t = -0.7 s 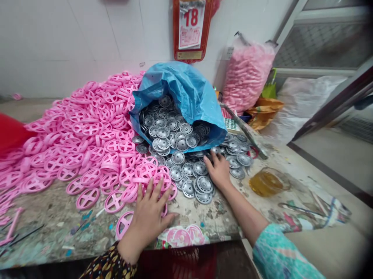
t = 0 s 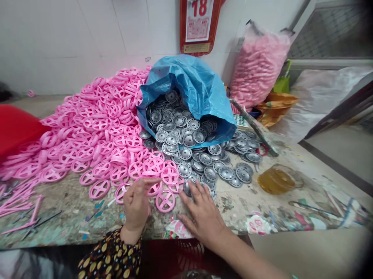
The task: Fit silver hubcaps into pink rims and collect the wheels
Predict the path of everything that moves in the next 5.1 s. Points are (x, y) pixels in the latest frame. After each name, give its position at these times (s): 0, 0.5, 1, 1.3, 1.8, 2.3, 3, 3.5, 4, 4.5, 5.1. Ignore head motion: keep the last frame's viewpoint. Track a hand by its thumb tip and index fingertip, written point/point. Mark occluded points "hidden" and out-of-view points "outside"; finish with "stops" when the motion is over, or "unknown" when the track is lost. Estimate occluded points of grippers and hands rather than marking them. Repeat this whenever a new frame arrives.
pink spoked rim: (170, 175) (163, 203) (165, 204) (165, 199) (171, 208) (178, 218) (181, 233) (180, 242) (178, 256) (183, 262) (187, 259)
silver hubcap: hidden hidden (200, 193) (198, 193) (198, 191) (199, 181) (182, 230) (180, 237) (178, 250) (183, 258) (184, 257)
pink spoked rim: (165, 201) (165, 201) (165, 201) (165, 201) (165, 201) (165, 201) (165, 201) (165, 201) (165, 201) (141, 214) (149, 221)
silver hubcap: hidden hidden hidden hidden hidden hidden hidden hidden hidden (197, 195) (189, 197)
right hand: (180, 216)/(178, 193) (174, 218)/(167, 213) (204, 200)/(201, 188) (203, 202)/(199, 192) (201, 196)/(197, 193) (207, 183)/(202, 179) (186, 216)/(180, 212) (182, 223)/(182, 225) (179, 244)/(178, 237) (193, 251)/(186, 253) (198, 201)/(193, 195)

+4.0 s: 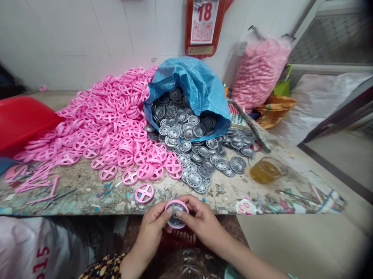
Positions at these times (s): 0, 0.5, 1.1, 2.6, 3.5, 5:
pink spoked rim: (177, 213) (180, 226) (184, 223) (184, 223) (184, 223) hidden
silver hubcap: (177, 215) (180, 226) (181, 225) hidden hidden hidden
pink spoked rim: (144, 193) (145, 192) (152, 197) (179, 225) (179, 225) hidden
silver hubcap: hidden (194, 180) (187, 179) (179, 225) (179, 225) hidden
pink spoked rim: hidden hidden (174, 169) (176, 170) (168, 195) (169, 232)
silver hubcap: hidden hidden hidden hidden (182, 183) (169, 232)
left hand: (174, 207)/(178, 207) (149, 205)/(150, 199) (157, 195)/(152, 193) (172, 201)/(170, 200) (165, 196)/(163, 193) (173, 183)/(176, 180)
right hand: (177, 209)/(177, 206) (188, 222)/(182, 225) (195, 182)/(190, 179) (179, 173)/(178, 165) (182, 186)/(179, 175) (201, 188)/(204, 178)

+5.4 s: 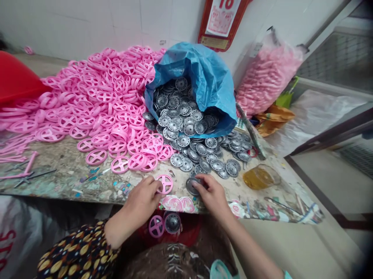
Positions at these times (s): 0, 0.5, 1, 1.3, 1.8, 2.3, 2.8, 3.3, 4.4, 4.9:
pink spoked rim: (164, 184) (159, 186) (162, 198) (167, 211) (168, 238) (168, 238) (168, 238) hidden hidden hidden
silver hubcap: (194, 186) (160, 185) (162, 200) (167, 212) (168, 238) (168, 238) (168, 238) hidden hidden hidden
pink spoked rim: (138, 161) (138, 161) (138, 161) (138, 161) (138, 162) (161, 185) (161, 189) (166, 229) stops
silver hubcap: (177, 160) (177, 160) (177, 160) (177, 160) (175, 161) (162, 185) (162, 190) (166, 228) stops
pink spoked rim: hidden hidden hidden hidden hidden (148, 166) (148, 166) (151, 187) (155, 188) (158, 189)
silver hubcap: hidden hidden hidden hidden hidden hidden hidden (186, 176) (160, 182) (158, 191)
left hand: (160, 190)/(161, 188) (159, 193)/(157, 179) (160, 201)/(163, 194) (154, 190)/(155, 182) (136, 170)/(138, 170) (160, 183)/(157, 178) (164, 186)/(160, 181) (146, 181)/(146, 177) (155, 195)/(154, 176) (155, 195)/(157, 183)
right hand: (193, 182)/(192, 177) (165, 181)/(163, 176) (166, 195)/(165, 192) (169, 201)/(167, 195) (177, 164)/(177, 153) (167, 180)/(167, 176) (164, 184)/(162, 181) (181, 180)/(179, 176) (161, 181)/(166, 180) (158, 191)/(157, 178)

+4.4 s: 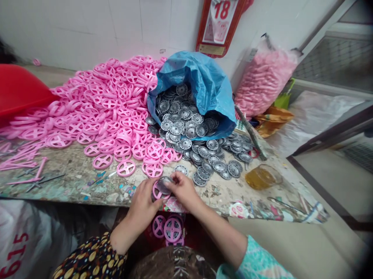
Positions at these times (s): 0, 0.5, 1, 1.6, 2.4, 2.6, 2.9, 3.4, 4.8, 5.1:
pink spoked rim: (160, 190) (163, 191) (167, 199) (160, 228) stops
silver hubcap: (165, 184) (163, 193) (167, 202) (160, 228) stops
pink spoked rim: (153, 168) (153, 168) (153, 168) (150, 169) (159, 194) (163, 194) (163, 195) (178, 229) stops
silver hubcap: (181, 172) (181, 172) (181, 172) (181, 172) (161, 192) (163, 195) (163, 197) (178, 228) stops
pink spoked rim: (126, 168) (126, 168) (126, 168) (126, 168) (126, 168) (126, 168) (126, 168) (126, 167) (168, 190) (166, 198)
silver hubcap: hidden hidden hidden hidden hidden hidden (200, 178) (195, 182) (168, 192) (166, 200)
left hand: (161, 197)/(159, 179) (161, 196)/(162, 185) (164, 202)/(165, 200) (149, 178)/(151, 179) (161, 201)/(157, 187) (162, 201)/(160, 193) (162, 200)/(161, 196) (127, 175)/(125, 170) (167, 191)/(168, 187) (167, 194)/(165, 195)
right hand: (166, 183)/(170, 182) (164, 193)/(163, 180) (167, 198)/(163, 197) (179, 177)/(178, 169) (163, 188)/(161, 183) (165, 193)/(163, 190) (165, 191)/(163, 191) (187, 192)/(186, 184) (171, 189)/(170, 179) (168, 194)/(167, 192)

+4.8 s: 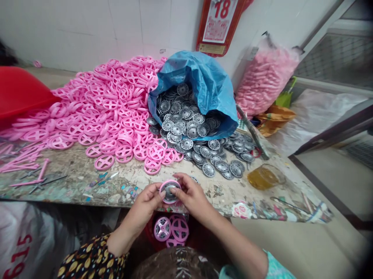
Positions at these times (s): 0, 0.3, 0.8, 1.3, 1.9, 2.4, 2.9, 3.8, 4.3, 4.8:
pink spoked rim: (170, 191) (168, 199) (167, 233) (167, 233) (167, 233) hidden hidden hidden hidden hidden
silver hubcap: (170, 193) (168, 201) (167, 233) (167, 233) (167, 233) hidden hidden hidden hidden hidden
pink spoked rim: (152, 167) (152, 167) (151, 167) (157, 181) (169, 195) (167, 234) (167, 234) (167, 234) hidden hidden
silver hubcap: (192, 182) (192, 182) (190, 183) (190, 179) (169, 197) (167, 234) (167, 234) (167, 234) hidden hidden
pink spoked rim: hidden hidden hidden hidden (153, 161) (153, 161) (152, 163) (169, 197) (174, 214) (174, 234)
silver hubcap: hidden hidden hidden hidden hidden hidden (217, 165) (169, 198) (174, 217) (174, 234)
left hand: (168, 192)/(170, 188) (169, 195)/(167, 196) (147, 175)/(149, 172) (153, 183)/(152, 185) (169, 191)/(169, 189) (150, 179)/(152, 175) (150, 171)/(152, 171) (164, 204)/(162, 195) (164, 205)/(165, 196) (151, 174)/(152, 174)
right hand: (172, 190)/(172, 180) (170, 195)/(169, 194) (187, 189)/(187, 179) (192, 178)/(189, 176) (172, 192)/(170, 186) (185, 188)/(183, 179) (213, 170)/(210, 166) (170, 195)/(168, 191) (174, 203)/(173, 198) (194, 164)/(196, 157)

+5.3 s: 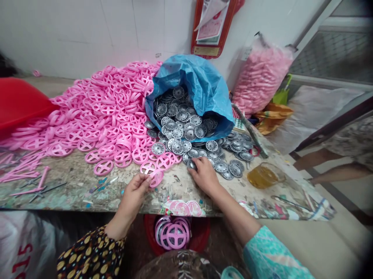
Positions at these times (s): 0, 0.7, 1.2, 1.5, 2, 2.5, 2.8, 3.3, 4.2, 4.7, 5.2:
pink spoked rim: (155, 178) (158, 183) (158, 183) (164, 184) (168, 194) (160, 240) (160, 240) (160, 240) (160, 240) (160, 240) hidden
silver hubcap: (192, 164) (189, 171) (189, 172) (185, 172) (169, 195) (165, 221) (163, 239) (163, 239) (163, 239) hidden hidden
pink spoked rim: (148, 167) (148, 167) (148, 167) (148, 167) (148, 167) (148, 167) (147, 171) (155, 185) (166, 202) (159, 240) (159, 240)
silver hubcap: hidden hidden hidden hidden hidden hidden (195, 167) (196, 170) (170, 201) (164, 221) (158, 240)
silver hubcap: hidden hidden hidden hidden (186, 174) (186, 174) (184, 175) (181, 181) (181, 181) (181, 181) (185, 174)
left hand: (153, 179)/(151, 180) (153, 181)/(153, 180) (152, 181)/(152, 180) (158, 182)/(158, 180) (168, 191)/(163, 188) (149, 182)/(150, 176) (146, 178)/(148, 178) (160, 190)/(155, 176) (171, 200)/(166, 192) (159, 190)/(159, 184) (160, 172)/(162, 171)
right hand: (191, 168)/(192, 159) (189, 174)/(191, 158) (196, 167)/(195, 160) (188, 168)/(186, 165) (170, 191)/(168, 184) (176, 197)/(172, 189) (184, 180)/(185, 168) (190, 171)/(194, 163) (171, 197)/(168, 191) (176, 196)/(173, 189) (190, 178)/(186, 169)

